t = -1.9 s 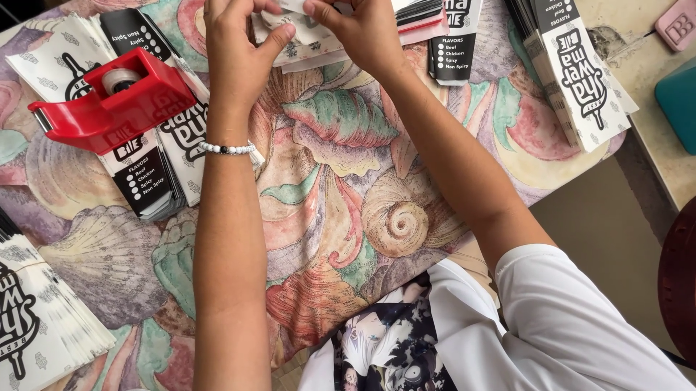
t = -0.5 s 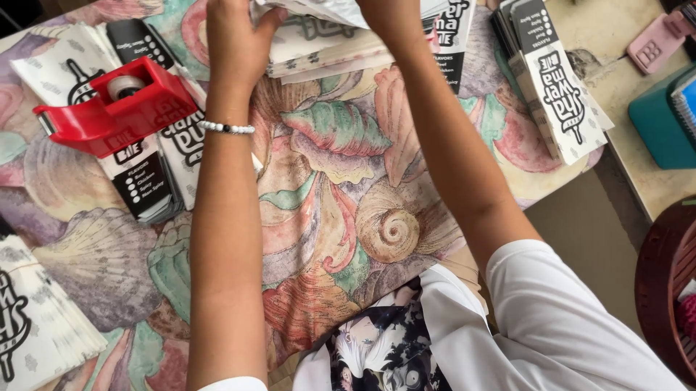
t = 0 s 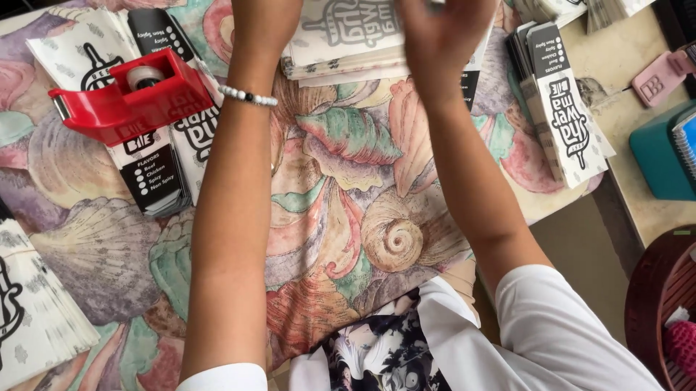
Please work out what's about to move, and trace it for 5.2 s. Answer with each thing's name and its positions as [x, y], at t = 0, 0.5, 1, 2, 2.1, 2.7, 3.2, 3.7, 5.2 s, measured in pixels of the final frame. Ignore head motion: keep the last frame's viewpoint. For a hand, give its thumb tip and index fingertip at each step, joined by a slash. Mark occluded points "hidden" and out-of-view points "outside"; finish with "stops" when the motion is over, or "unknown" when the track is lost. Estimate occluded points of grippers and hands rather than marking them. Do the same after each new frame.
printed shawarma paper wrapper: hidden [347, 20] [383, 91] [409, 119] [410, 120] [404, 132] [414, 128] [418, 137] [412, 224]

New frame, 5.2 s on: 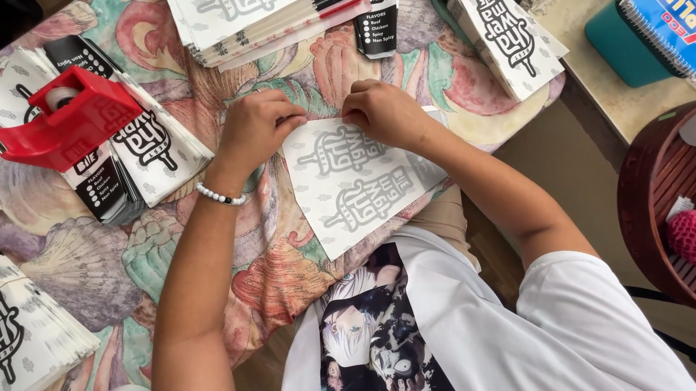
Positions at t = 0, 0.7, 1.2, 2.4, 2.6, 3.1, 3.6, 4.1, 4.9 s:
left hand: [301, 118]/[304, 116] [297, 130]/[299, 132] [291, 133]/[298, 133] [266, 127]/[274, 135] [313, 143]/[327, 127] [320, 157]/[328, 128] [320, 158]/[328, 126] [318, 157]/[332, 122] [322, 151]/[348, 126]
right hand: [346, 119]/[351, 119] [355, 123]/[354, 125] [357, 129]/[340, 129] [352, 128]/[334, 133] [352, 128]/[343, 136] [413, 109]/[401, 109] [421, 111]/[406, 112] [427, 121]/[402, 114] [424, 120]/[378, 119]

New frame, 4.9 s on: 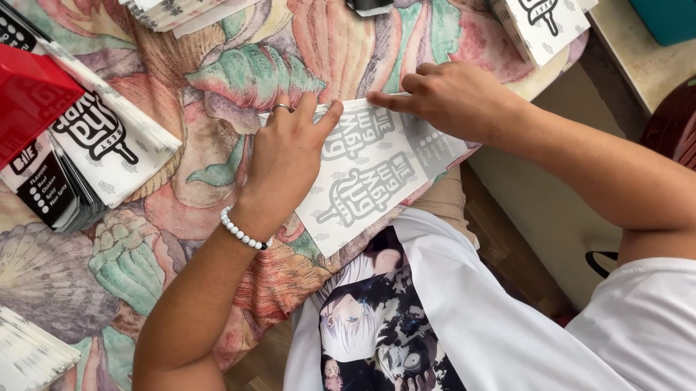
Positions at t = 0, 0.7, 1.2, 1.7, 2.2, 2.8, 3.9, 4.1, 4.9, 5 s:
printed shawarma paper wrapper: [364, 165] [364, 163] [363, 165] [359, 164] [352, 175] [356, 171] [355, 176] [350, 169] [357, 165] [357, 167]
left hand: [307, 134]/[336, 104] [307, 137]/[342, 104] [315, 137]/[343, 103] [289, 140]/[301, 110] [292, 137]/[308, 111] [301, 140]/[310, 111] [298, 139]/[305, 110] [297, 138]/[306, 110] [292, 139]/[306, 115] [291, 138]/[306, 116]
right hand: [423, 93]/[370, 93] [453, 98]/[412, 89] [419, 112]/[397, 103] [419, 115]/[416, 104] [329, 120]/[326, 114] [420, 103]/[418, 100] [333, 125]/[331, 122] [391, 113]/[387, 110] [415, 102]/[414, 97] [419, 102]/[418, 95]

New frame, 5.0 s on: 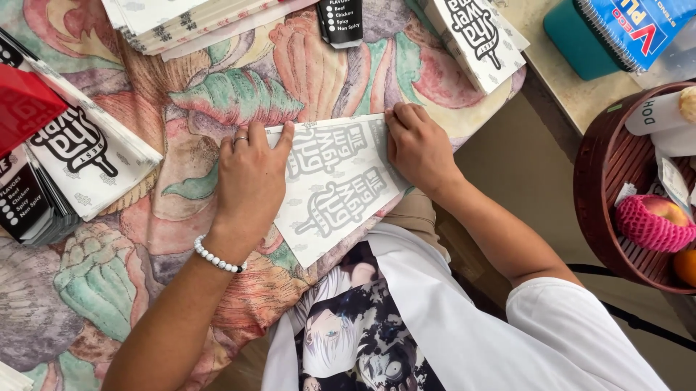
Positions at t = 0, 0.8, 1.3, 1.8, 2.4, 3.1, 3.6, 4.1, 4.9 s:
printed shawarma paper wrapper: [335, 179] [347, 171] [327, 79] [348, 128] [337, 131] [345, 125] [351, 127] [350, 126] [346, 130]
left hand: [273, 151]/[287, 132] [344, 138]/[338, 127] [286, 113]/[286, 99] [154, 155]/[221, 114] [246, 136]/[241, 126] [281, 180]/[283, 176] [292, 188]/[288, 184] [286, 186]/[285, 185] [281, 192]/[289, 188]
right hand: [390, 122]/[388, 116] [411, 108]/[416, 81] [368, 99]/[366, 66] [383, 87]/[425, 63] [314, 88]/[313, 75] [323, 206]/[319, 188] [318, 179]/[319, 177] [318, 173]/[318, 172] [359, 159]/[356, 157]

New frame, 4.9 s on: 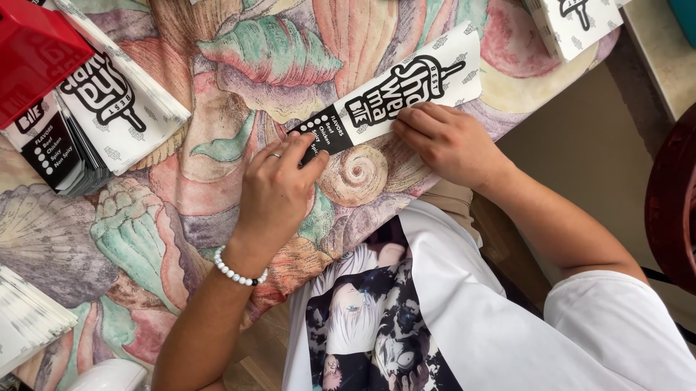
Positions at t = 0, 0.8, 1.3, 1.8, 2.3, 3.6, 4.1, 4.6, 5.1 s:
left hand: [312, 163]/[321, 158] [309, 159]/[317, 161] [312, 163]/[322, 155] [312, 164]/[322, 153] [312, 167]/[327, 152] [307, 157]/[337, 156] [332, 149]/[337, 128] [310, 163]/[334, 147] [346, 180]/[333, 134]
right hand: [401, 133]/[397, 130] [436, 115]/[430, 113] [447, 114]/[443, 111] [382, 118]/[365, 108] [416, 63]/[396, 61] [448, 115]/[443, 112] [382, 120]/[363, 107] [436, 58]/[412, 44] [364, 110]/[329, 84]

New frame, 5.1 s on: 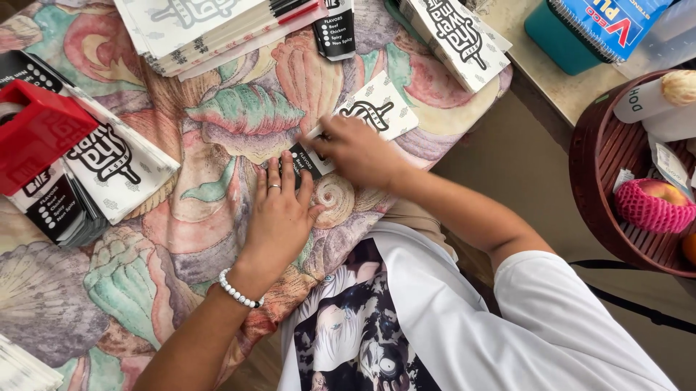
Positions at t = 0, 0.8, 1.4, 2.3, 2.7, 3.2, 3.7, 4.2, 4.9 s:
printed shawarma paper wrapper: [353, 125] [348, 135] [344, 144] [297, 113] [333, 136] [376, 129] [457, 17] [452, 11] [452, 11]
printed shawarma paper wrapper: [190, 15] [190, 15] [190, 15] [190, 15] [190, 15] [190, 15] [190, 15] outside outside
left hand: [323, 204]/[308, 168] [315, 172]/[301, 158] [312, 147]/[315, 131] [247, 135]/[237, 156] [282, 131]/[248, 167] [230, 119]/[224, 135] [179, 46]/[154, 3] [174, 53]/[176, 33] [140, 11]/[135, 16]
right hand: [331, 146]/[300, 128] [389, 93]/[363, 90] [353, 117]/[342, 102] [438, 62]/[451, 57] [357, 137]/[370, 124] [483, 97]/[474, 91] [507, 31]/[531, 50] [252, 21]/outside [180, 9]/[192, 6]

